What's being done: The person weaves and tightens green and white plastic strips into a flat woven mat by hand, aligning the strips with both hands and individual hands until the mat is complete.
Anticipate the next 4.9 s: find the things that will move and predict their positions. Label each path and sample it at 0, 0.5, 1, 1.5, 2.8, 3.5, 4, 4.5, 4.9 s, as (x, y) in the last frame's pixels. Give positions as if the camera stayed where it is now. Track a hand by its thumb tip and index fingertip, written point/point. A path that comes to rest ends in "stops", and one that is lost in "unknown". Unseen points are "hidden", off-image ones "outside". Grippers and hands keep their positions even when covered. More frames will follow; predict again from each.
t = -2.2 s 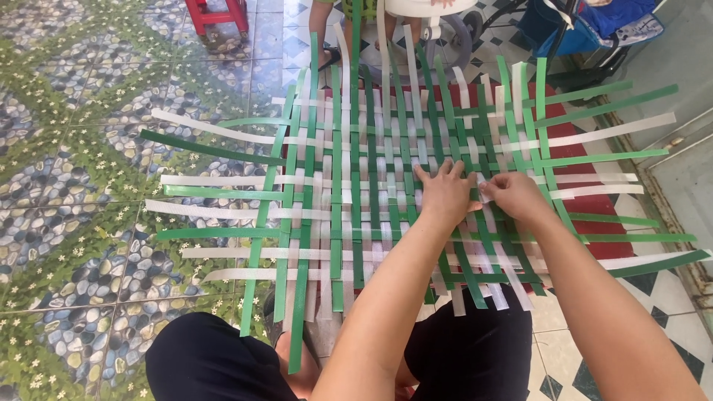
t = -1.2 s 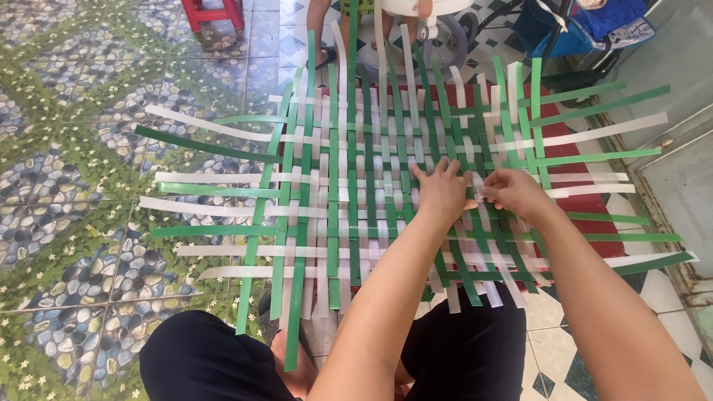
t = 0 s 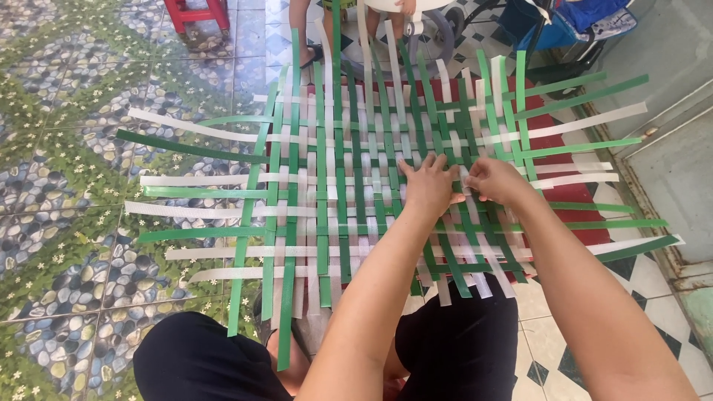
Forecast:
right hand: (468, 180)/(470, 178) (467, 184)/(471, 184) (466, 183)/(472, 183) (466, 184)/(472, 185) (467, 182)/(471, 192) (462, 174)/(470, 184) (463, 176)/(468, 189) (466, 178)/(472, 193) (463, 175)/(468, 188)

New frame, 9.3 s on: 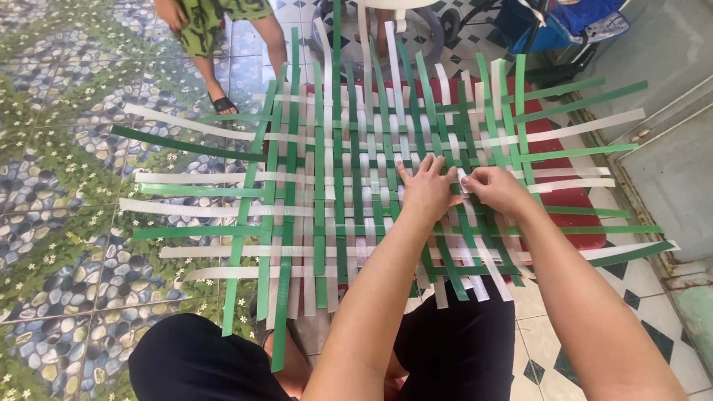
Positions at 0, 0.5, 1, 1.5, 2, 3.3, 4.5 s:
left hand: (460, 199)/(456, 171) (464, 200)/(456, 173) (464, 200)/(455, 173) (464, 200)/(456, 172) (463, 202)/(455, 172) (389, 205)/(386, 186) (392, 219)/(387, 196)
right hand: (464, 181)/(465, 191) (461, 183)/(469, 189) (465, 183)/(467, 191) (460, 178)/(465, 187) (458, 180)/(472, 190) (462, 194)/(467, 189) (429, 198)/(428, 191)

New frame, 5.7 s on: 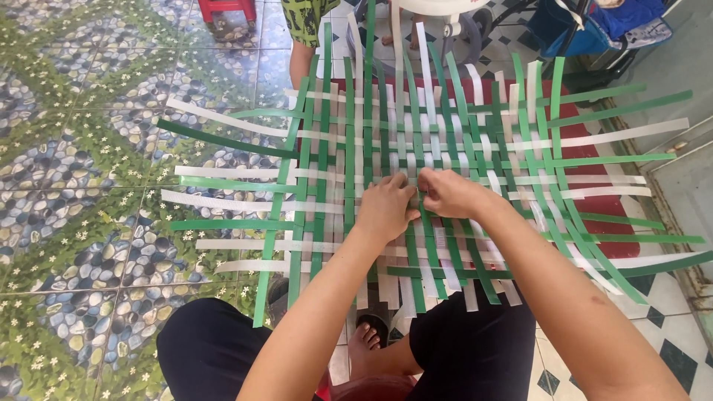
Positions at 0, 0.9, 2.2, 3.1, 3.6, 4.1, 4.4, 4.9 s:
left hand: (416, 214)/(410, 195) (415, 216)/(401, 189) (437, 288)/(440, 238) (437, 295)/(431, 239) (437, 296)/(431, 238) (446, 288)/(434, 235) (453, 290)/(437, 237) (453, 279)/(436, 235)
right hand: (427, 201)/(425, 193) (427, 204)/(421, 193) (458, 298)/(439, 314) (447, 305)/(430, 315) (465, 293)/(447, 298) (464, 289)/(447, 316) (463, 290)/(447, 319) (460, 297)/(450, 299)

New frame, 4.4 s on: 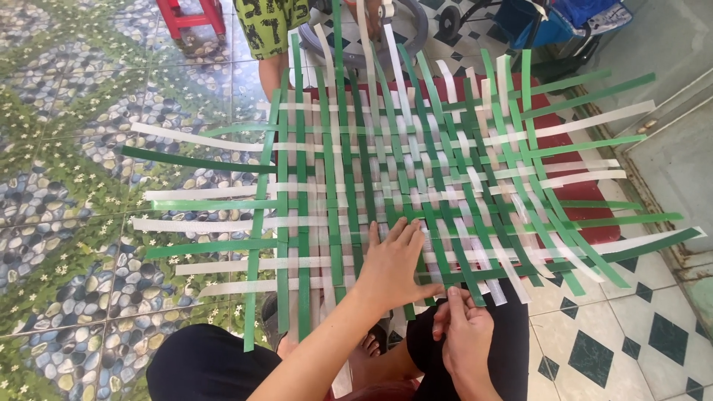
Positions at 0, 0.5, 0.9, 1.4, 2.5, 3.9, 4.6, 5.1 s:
left hand: (442, 289)/(422, 238) (441, 278)/(421, 236) (420, 278)/(418, 244) (426, 291)/(419, 240) (425, 283)/(418, 244) (385, 288)/(375, 243) (384, 282)/(378, 241) (378, 290)/(377, 248)
right hand: (452, 288)/(439, 319) (451, 296)/(441, 299) (433, 302)/(424, 304) (429, 300)/(418, 310) (459, 278)/(446, 295) (455, 276)/(452, 296) (459, 319)/(452, 341) (427, 288)/(416, 236)

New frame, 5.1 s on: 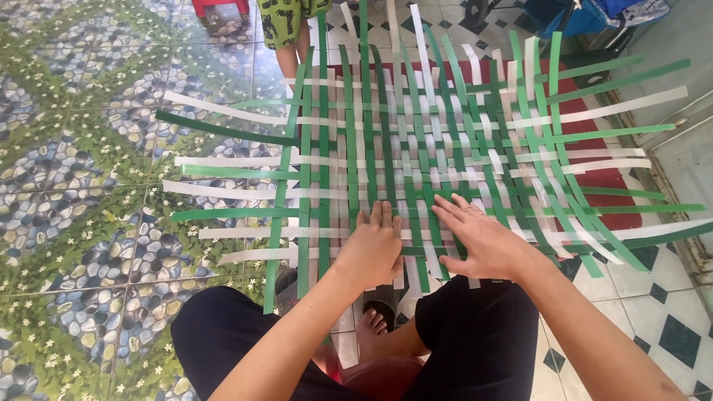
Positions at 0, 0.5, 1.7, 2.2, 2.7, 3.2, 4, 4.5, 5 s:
left hand: (394, 262)/(395, 223) (394, 257)/(396, 224) (474, 260)/(467, 239) (471, 257)/(466, 242) (471, 261)/(465, 245) (469, 260)/(466, 242) stops
right hand: (442, 262)/(434, 211) (439, 255)/(431, 212) (494, 260)/(486, 239) (489, 257)/(496, 249) (490, 253)/(495, 246) (497, 254)/(490, 244) (530, 255)/(521, 232) (531, 257)/(520, 239) (656, 263)/(647, 263)

